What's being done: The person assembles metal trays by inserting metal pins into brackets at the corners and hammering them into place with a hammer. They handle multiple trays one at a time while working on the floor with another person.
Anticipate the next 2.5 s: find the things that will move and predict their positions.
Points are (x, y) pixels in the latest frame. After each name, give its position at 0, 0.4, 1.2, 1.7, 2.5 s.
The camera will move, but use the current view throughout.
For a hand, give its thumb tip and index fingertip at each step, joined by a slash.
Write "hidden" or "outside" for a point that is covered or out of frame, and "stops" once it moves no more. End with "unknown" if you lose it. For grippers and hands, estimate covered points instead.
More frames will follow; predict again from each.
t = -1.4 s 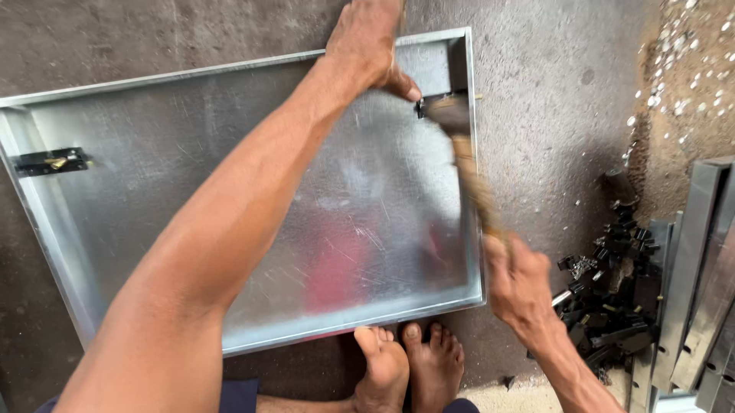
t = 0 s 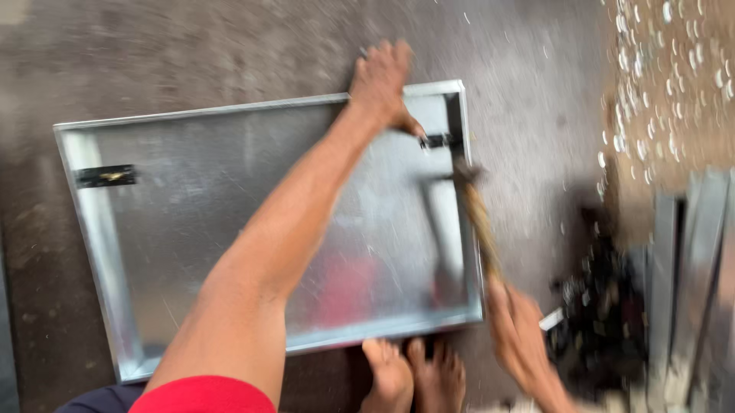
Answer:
shiny metal tray with black brackets: (281, 224) (270, 222) (222, 287) hidden outside
wooden-handled hammer: (482, 235) (539, 249) (471, 269) hidden hidden
left hand: (419, 138)/(400, 49) (439, 123)/(417, 96) (251, 388)/(259, 360) unknown
right hand: (497, 284)/(493, 310) (544, 291)/(560, 293) (393, 309)/(396, 292) unknown

